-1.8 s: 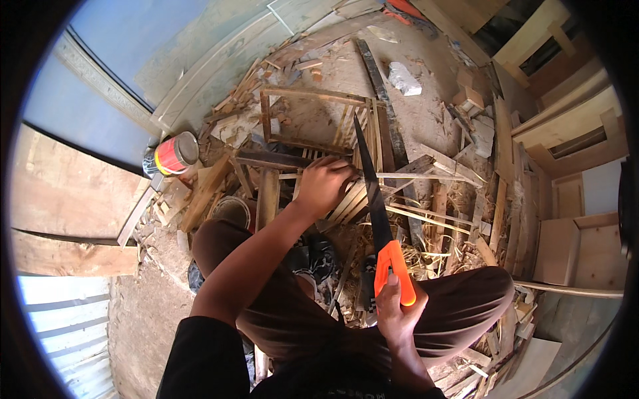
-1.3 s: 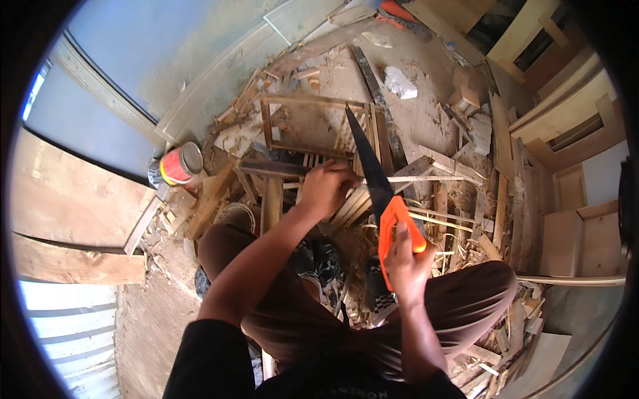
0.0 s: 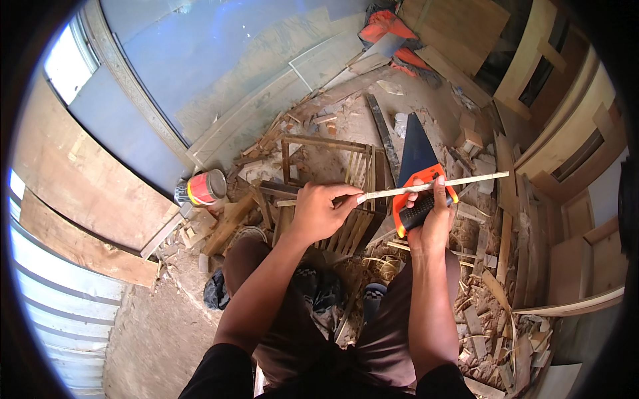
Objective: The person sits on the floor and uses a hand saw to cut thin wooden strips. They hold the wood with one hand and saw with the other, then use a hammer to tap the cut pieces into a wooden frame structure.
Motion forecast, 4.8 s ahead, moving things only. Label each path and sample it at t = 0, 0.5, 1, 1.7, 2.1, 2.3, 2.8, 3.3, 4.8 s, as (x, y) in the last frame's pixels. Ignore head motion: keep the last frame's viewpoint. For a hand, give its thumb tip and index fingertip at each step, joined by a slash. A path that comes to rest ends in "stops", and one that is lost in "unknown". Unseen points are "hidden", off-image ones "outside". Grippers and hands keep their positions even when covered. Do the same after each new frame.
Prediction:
hand saw with orange handle: (419, 172) (433, 178) (448, 173) (412, 189) (452, 174) (429, 188) (399, 190) (454, 205) (441, 261)
long thin wooden strip: (435, 185) (438, 182) (452, 187) (423, 190) (461, 183) (437, 183) (408, 178) (392, 138) (371, 196)
short wooden strip offcut: (291, 202) (296, 206) (299, 212) (303, 212) (305, 212) (320, 241) hidden hidden hidden
left hand: (360, 197)/(359, 192) (363, 195)/(362, 194) (366, 194)/(362, 193) (377, 202)/(380, 201) (354, 189)/(358, 186) (341, 204)/(343, 201) (373, 233)/(375, 234) (382, 205)/(386, 197) (350, 240)/(347, 241)
right hand: (444, 176)/(426, 178) (432, 177)/(427, 178) (426, 182)/(426, 182) (428, 183)/(426, 184) (440, 181)/(437, 182) (423, 187)/(422, 187) (392, 189)/(390, 197) (455, 212)/(450, 213) (409, 251)/(420, 249)

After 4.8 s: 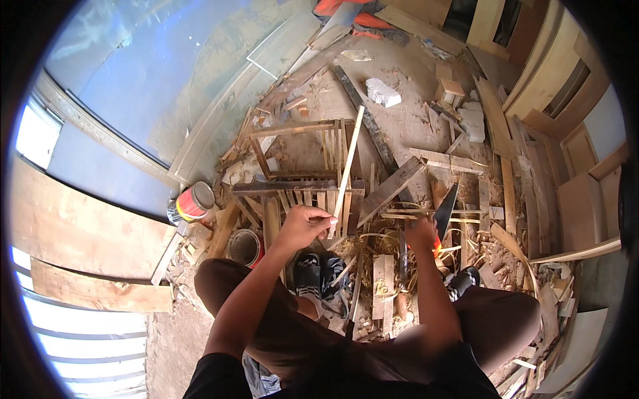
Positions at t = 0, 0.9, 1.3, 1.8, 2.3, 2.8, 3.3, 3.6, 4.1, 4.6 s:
long thin wooden strip: (347, 170) (367, 158) (391, 158) (418, 206) (379, 236) (367, 233) (369, 188) (382, 198) (370, 214) (364, 220)
slatted wooden frame: (305, 180) (303, 176) (317, 166) (376, 168) (381, 200) (371, 201) stops
left hand: (335, 220)/(333, 222) (279, 174)/(262, 195) (284, 157)/(266, 154) (314, 128)/(317, 114) (345, 158)/(345, 155) (325, 156)/(317, 156) (315, 167)/(330, 170) (301, 194)/(313, 194) (313, 202)/(315, 203) (309, 214)/(302, 210)
right hand: (406, 217)/(418, 213) (363, 164)/(366, 173) (375, 171)/(379, 182) (368, 222)/(370, 235) (343, 245)/(348, 251) (370, 274)/(384, 273) (415, 217)/(419, 205) (451, 219)/(449, 213) (434, 218)/(433, 218) (425, 223)/(430, 219)

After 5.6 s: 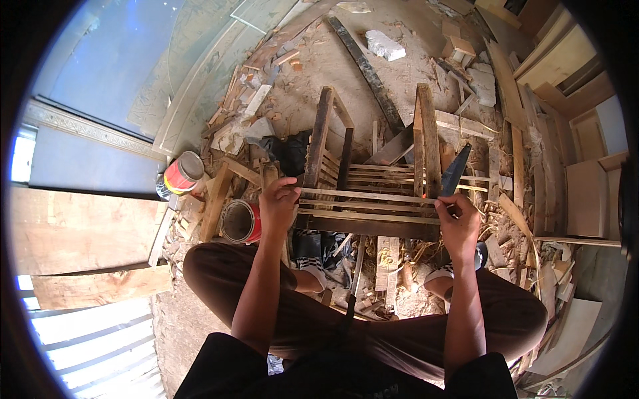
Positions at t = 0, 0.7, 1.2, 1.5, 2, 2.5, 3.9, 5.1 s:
black plastic bag: (335, 247) (335, 247) (335, 247) (335, 247) (335, 247) (335, 247) (327, 241) (357, 251)
left hand: (299, 189)/(295, 181) (298, 190)/(295, 183) (299, 191)/(297, 184) (299, 191)/(296, 186) (297, 191)/(297, 186) (291, 183)/(294, 182) (314, 230)/(312, 233) (342, 231)/(344, 228)
right hand: (438, 203)/(442, 199) (439, 202)/(443, 199) (440, 201)/(443, 198) (439, 201)/(442, 198) (440, 200)/(442, 196) (457, 189)/(456, 186) (343, 242)/(342, 242) (362, 260)/(356, 254)

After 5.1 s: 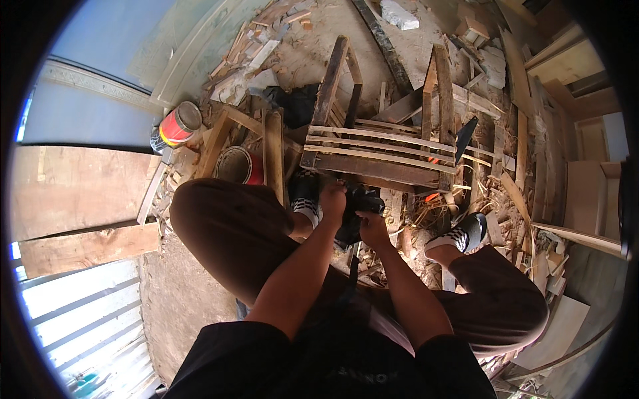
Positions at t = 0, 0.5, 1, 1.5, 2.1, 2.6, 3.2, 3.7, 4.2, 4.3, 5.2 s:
left hand: (342, 188)/(344, 184) (347, 211)/(345, 209) (339, 216)/(336, 204) (343, 215)/(337, 200) (338, 207)/(338, 205) (346, 212)/(345, 213) (346, 208)/(346, 210) (338, 208)/(341, 197) (343, 208)/(337, 189) (344, 207)/(340, 187) (339, 214)/(343, 193)
right hand: (362, 218)/(356, 212) (359, 209)/(358, 205) (341, 221)/(342, 209) (340, 225)/(340, 220) (346, 211)/(352, 225) (351, 208)/(348, 218) (354, 211)/(349, 214) (362, 215)/(362, 214) (348, 222)/(347, 214) (348, 219)/(346, 211) (367, 209)/(367, 207)

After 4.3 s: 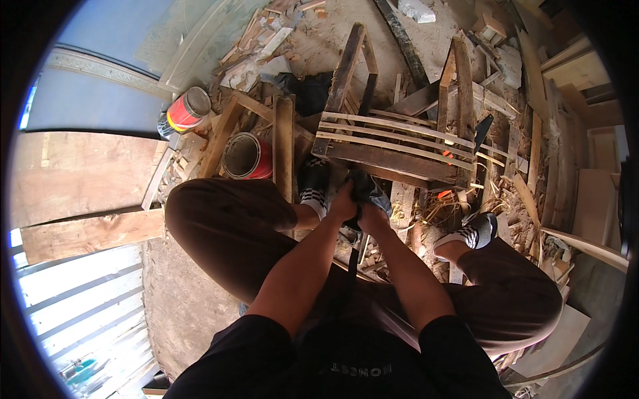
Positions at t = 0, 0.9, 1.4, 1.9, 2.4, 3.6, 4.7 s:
long thin wooden strip: (399, 123) (399, 123) (399, 123) (399, 123) (399, 123) (399, 123) (391, 133)
black plastic bag: (366, 198) (369, 199) (370, 200) (370, 200) (368, 203) (363, 203) (376, 211)
left hand: (355, 200)/(351, 179) (349, 207)/(354, 185) (352, 205)/(354, 183) (352, 205)/(353, 183) (357, 201)/(363, 199) (355, 204)/(350, 205) (457, 136)/(459, 131)
right hand: (358, 212)/(357, 203) (378, 203)/(378, 201) (372, 205)/(376, 200) (371, 208)/(373, 205) (369, 199)/(371, 204) (361, 202)/(361, 205) (479, 147)/(479, 137)

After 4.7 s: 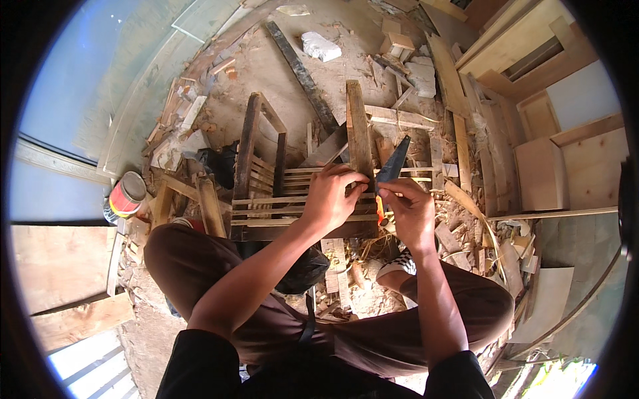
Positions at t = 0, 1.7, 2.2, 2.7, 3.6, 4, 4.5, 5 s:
claw hammer with wooden handle: hidden hidden hidden hidden (393, 238) (434, 221) (473, 182) (412, 208)
left hand: (361, 186)/(363, 181) (367, 197)/(368, 191) stops
right hand: (384, 192)/(381, 182) (387, 202)/(378, 193) (384, 202)/(377, 192) (436, 189)/(429, 185) (396, 230)/(396, 232) (422, 221)/(419, 224) (465, 188)/(459, 182) (410, 219)/(408, 204)

